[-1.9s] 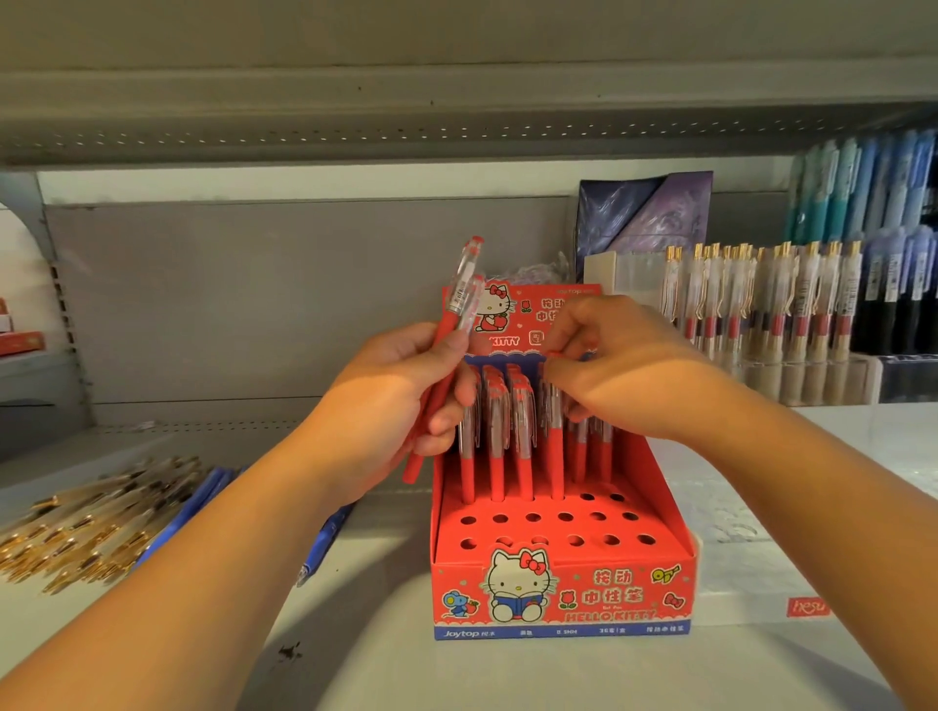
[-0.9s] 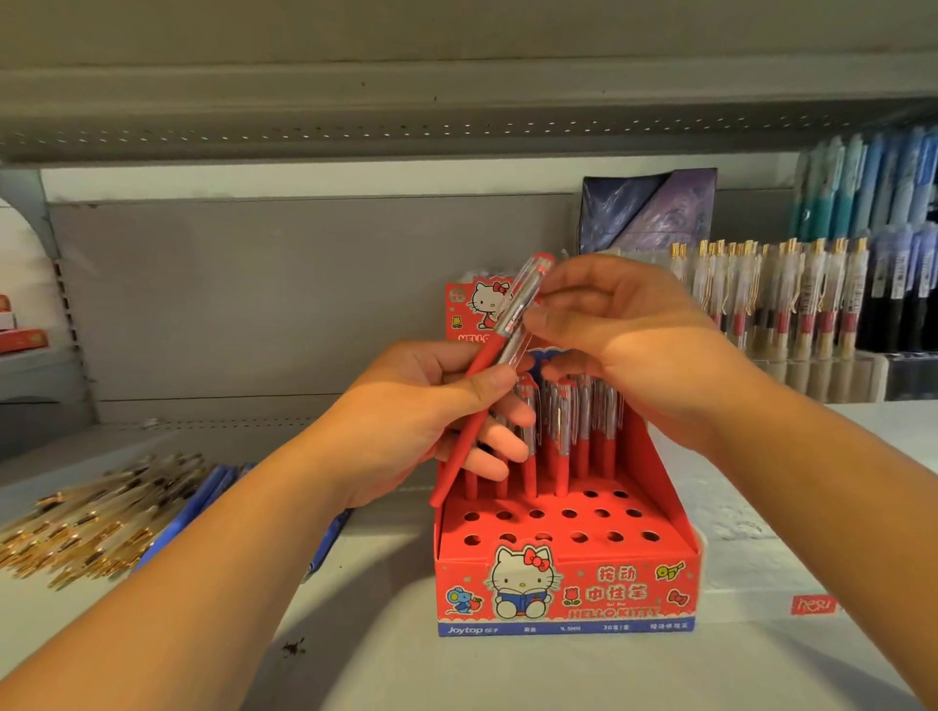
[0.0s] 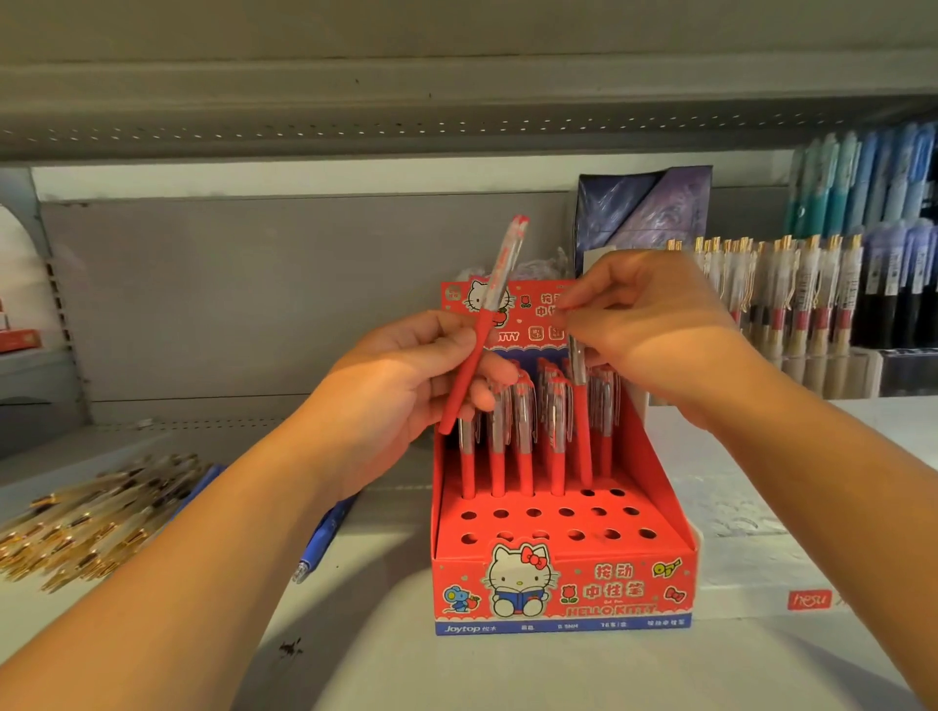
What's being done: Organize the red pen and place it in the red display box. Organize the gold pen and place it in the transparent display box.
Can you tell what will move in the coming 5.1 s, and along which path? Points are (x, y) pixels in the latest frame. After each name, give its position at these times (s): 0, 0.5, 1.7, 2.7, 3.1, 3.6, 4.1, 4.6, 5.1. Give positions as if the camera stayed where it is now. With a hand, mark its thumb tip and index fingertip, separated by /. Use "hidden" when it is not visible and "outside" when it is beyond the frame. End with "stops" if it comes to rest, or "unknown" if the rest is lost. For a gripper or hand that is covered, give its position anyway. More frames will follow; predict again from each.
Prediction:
red pen with clear top: (580, 399) (587, 436) (585, 437) (585, 437) (585, 437) (585, 437) (585, 437) (585, 437) hidden
red pen with clear top: (482, 325) (494, 350) (594, 400) (618, 434) (619, 447) (619, 447) (619, 447) hidden hidden
bunch of gold pens: (73, 507) (73, 507) (73, 507) (73, 507) (73, 507) (73, 507) (73, 507) (73, 507) (38, 527)
left hand: (473, 343)/(489, 350) (498, 363)/(502, 357) (447, 415)/(446, 387) (436, 462)/(475, 437) (451, 430)/(471, 437) (380, 445)/(396, 410) (19, 561)/(54, 517) outside (84, 482)/(69, 496)
right hand: (558, 316)/(559, 310) (573, 364)/(565, 359) (565, 313)/(573, 290) (617, 399)/(605, 384) (593, 342)/(587, 346) (496, 378)/(468, 342) (207, 558)/(197, 515) (10, 520)/(50, 488) (94, 480)/(117, 480)

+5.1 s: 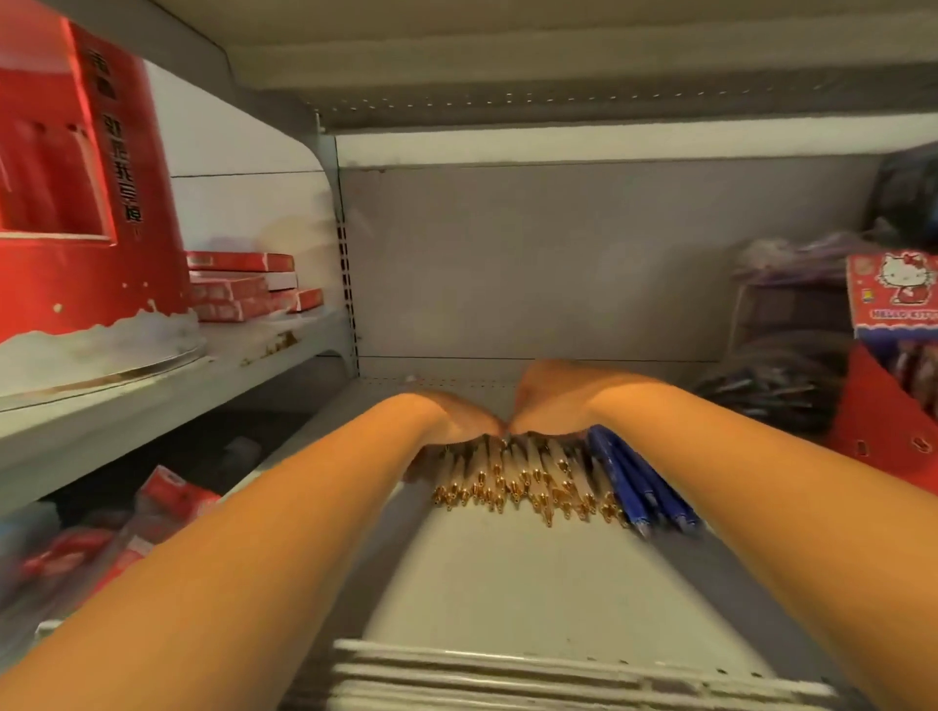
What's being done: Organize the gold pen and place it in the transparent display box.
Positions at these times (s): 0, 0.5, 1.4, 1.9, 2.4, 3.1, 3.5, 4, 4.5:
bunch of gold pens: (469, 469) (471, 468) (463, 475) (436, 478) (443, 465) (442, 401) (539, 386) outside hidden
gold pen: hidden hidden (537, 438) (533, 431) (536, 425) (539, 374) (625, 364) outside hidden
left hand: (508, 433)/(464, 443) (507, 453)/(480, 450) (489, 464)/(473, 466) (455, 464)/(449, 474) (479, 453)/(472, 446) (463, 366)/(452, 363) (597, 345)/(608, 346) outside unknown
right hand: (508, 431)/(534, 433) (527, 439)/(527, 441) (530, 411)/(528, 411) (526, 394)/(522, 401) (522, 395)/(517, 399) (519, 352)/(506, 340) (605, 338)/(614, 297) outside unknown

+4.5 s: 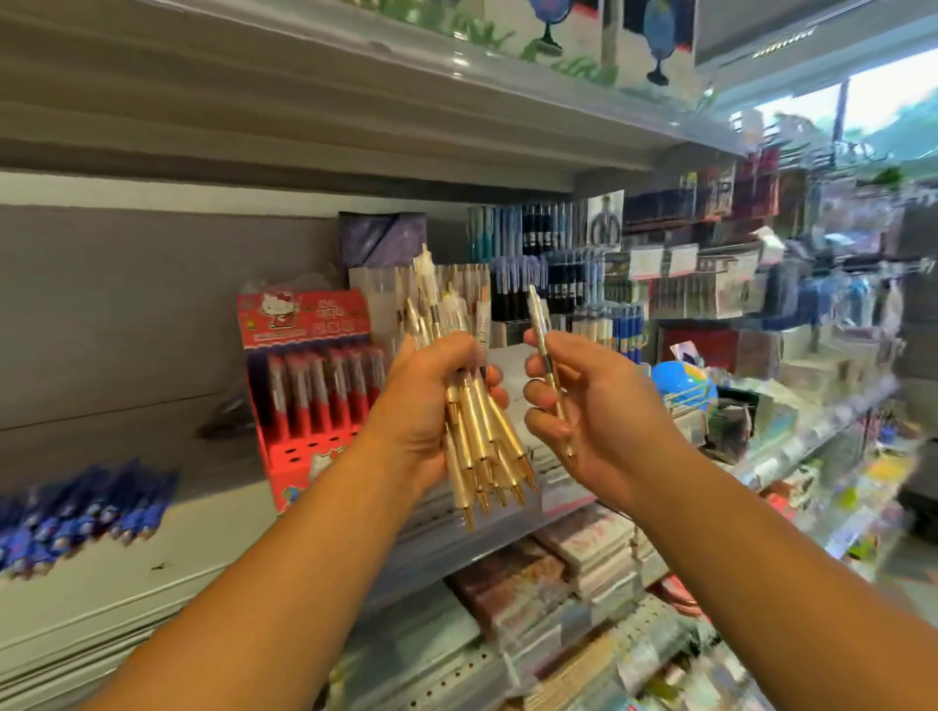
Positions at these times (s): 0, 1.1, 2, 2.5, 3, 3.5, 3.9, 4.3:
bunch of gold pens: (462, 396) (394, 345) (399, 349) (404, 350) (404, 350) (404, 359) (407, 351) (400, 347)
gold pen: (550, 369) (436, 346) (417, 372) (418, 373) hidden hidden hidden hidden
left hand: (489, 361)/(489, 365) (409, 324)/(400, 315) (411, 332)/(412, 332) (419, 332)/(415, 332) (415, 329)/(423, 333) (430, 339)/(421, 323) (422, 331)/(425, 329) (419, 325)/(406, 315)
right hand: (537, 341)/(521, 343) (427, 335)/(438, 300) (413, 360)/(406, 325) (421, 347)/(406, 329) (413, 358)/(400, 342) (422, 322)/(422, 315) (430, 313)/(428, 308) (437, 306)/(437, 300)

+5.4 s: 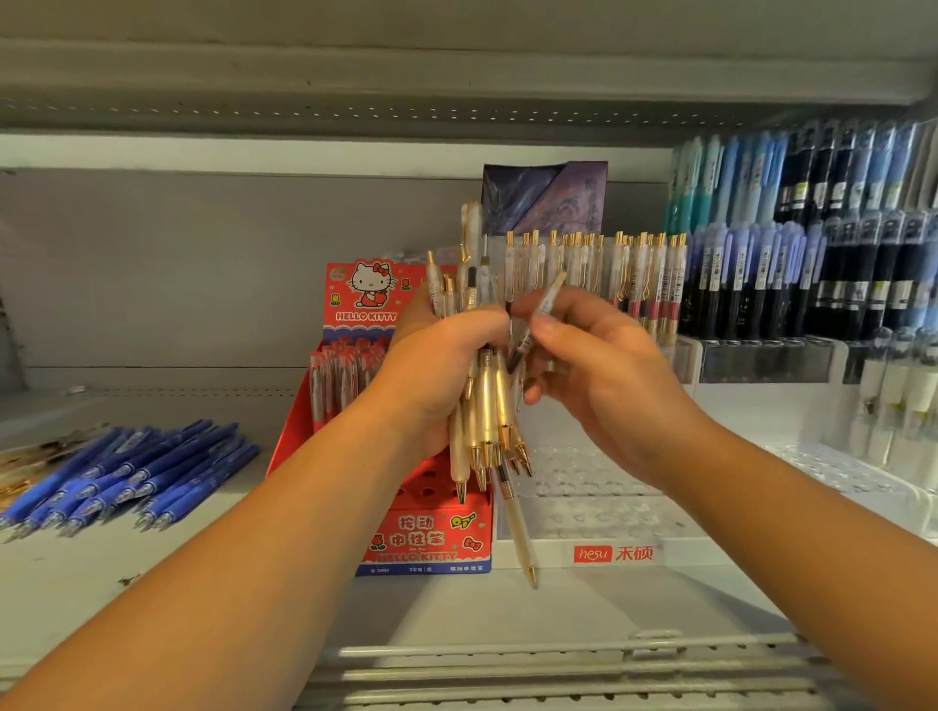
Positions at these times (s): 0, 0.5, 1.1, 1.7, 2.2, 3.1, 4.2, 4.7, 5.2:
bunch of gold pens: (478, 369) (475, 361) (464, 356) (495, 378) (459, 350) (448, 344) (468, 359) (476, 370) (461, 352)
gold pen: (507, 494) (523, 490) (522, 467) (534, 509) (522, 489) (566, 354) (533, 408) (532, 422) (532, 422)
gold pen: hidden hidden hidden hidden hidden hidden hidden (512, 346) (543, 337)
left hand: (518, 342)/(523, 316) (505, 337)/(528, 339) (489, 321)/(490, 318) (534, 358)/(528, 332) (478, 319)/(471, 308) (472, 311)/(472, 309) (494, 332)/(480, 336) (505, 342)/(507, 316) (492, 320)/(499, 317)
right hand: (524, 326)/(507, 312) (557, 298)/(534, 311) (557, 295)/(540, 308) (520, 315)/(537, 340) (507, 487)/(511, 380) (561, 359)/(565, 264) (545, 404)/(531, 331) (502, 314)/(499, 310) (559, 304)/(556, 294)

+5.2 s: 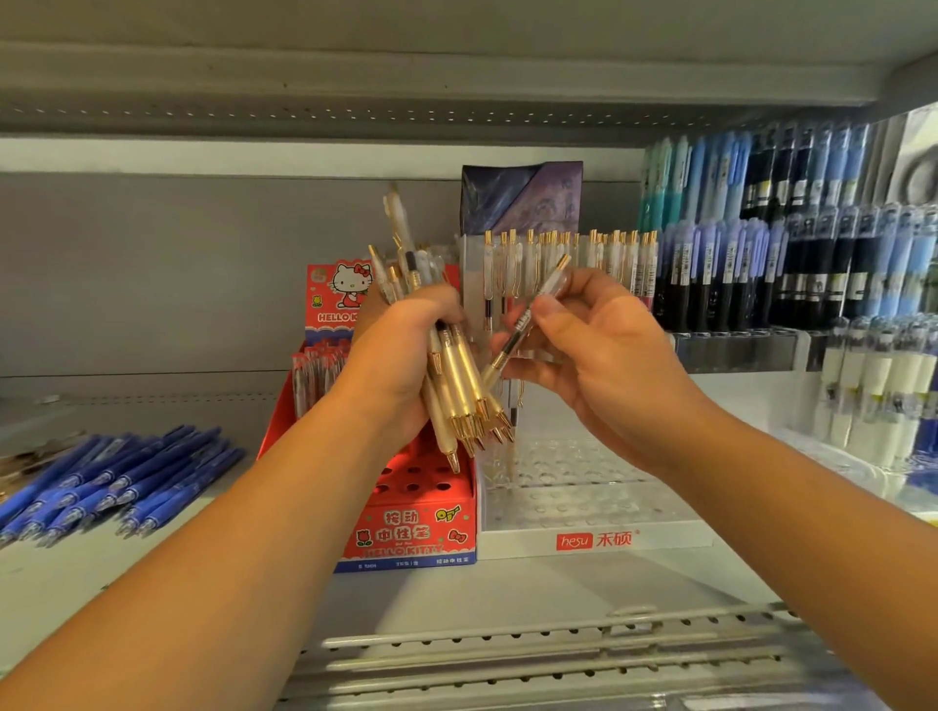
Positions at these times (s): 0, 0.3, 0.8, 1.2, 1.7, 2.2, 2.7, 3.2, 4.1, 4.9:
bunch of gold pens: (441, 349) (433, 342) (402, 326) (436, 348) (457, 361) (464, 373) (479, 388) (461, 378) (467, 378) (477, 389)
gold pen: (519, 331) (534, 327) (616, 322) (561, 360) (532, 398) (533, 415) stops
gold pen: hidden hidden hidden hidden hidden hidden (515, 374) (577, 355) (555, 413) (555, 416)
left hand: (472, 317)/(477, 314) (454, 299)/(452, 304) (422, 290)/(408, 299) (461, 324)/(443, 298) (482, 346)/(473, 309) (495, 348)/(488, 319) (521, 361)/(519, 312) (495, 351)/(501, 309) (512, 322)/(516, 315) (538, 354)/(529, 308)
right hand: (535, 300)/(532, 291) (559, 297)/(557, 279) (653, 288)/(647, 283) (567, 336)/(570, 304) (531, 366)/(527, 329) (531, 367)/(547, 351) (508, 320)/(512, 304) (568, 321)/(587, 283) (542, 377)/(561, 364) (506, 324)/(507, 321)

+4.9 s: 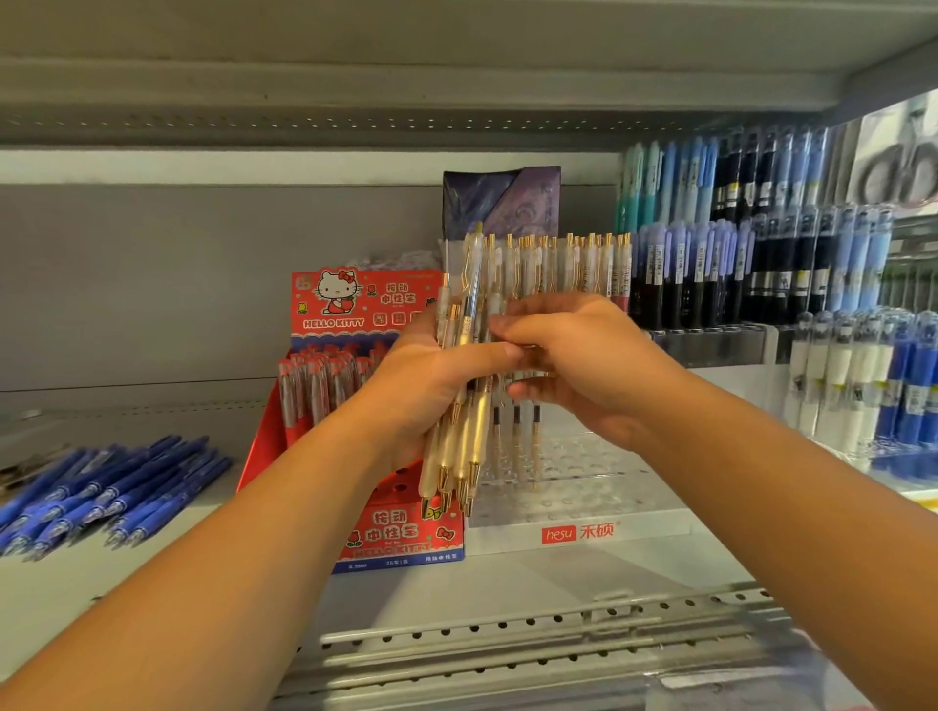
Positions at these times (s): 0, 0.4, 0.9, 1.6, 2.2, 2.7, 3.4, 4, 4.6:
bunch of gold pens: (460, 390) (447, 385) (445, 377) (447, 387) (457, 401) (462, 404) (453, 389) (476, 371) (525, 393)
gold pen: (485, 378) (568, 344) (559, 380) (557, 409) (555, 415) (555, 415) (555, 415) hidden hidden
gold pen: hidden hidden hidden hidden (474, 383) (480, 385) (600, 356) (576, 398) (597, 409)
gold pen: hidden hidden hidden hidden hidden hidden hidden (500, 376) (548, 401)
left hand: (518, 354)/(509, 311) (479, 360)/(487, 326) (478, 352)/(487, 320) (480, 346)/(503, 315) (494, 364)/(506, 334) (508, 369)/(515, 331) (490, 357)/(503, 312) (505, 341)/(502, 305) (551, 354)/(560, 322)
right hand: (487, 326)/(488, 323) (587, 314)/(583, 278) (569, 349)/(558, 312) (560, 381)/(557, 351) (484, 329)/(487, 310) (488, 346)/(485, 343) (616, 309)/(620, 296) (572, 357)/(575, 342) (578, 337)/(568, 315)

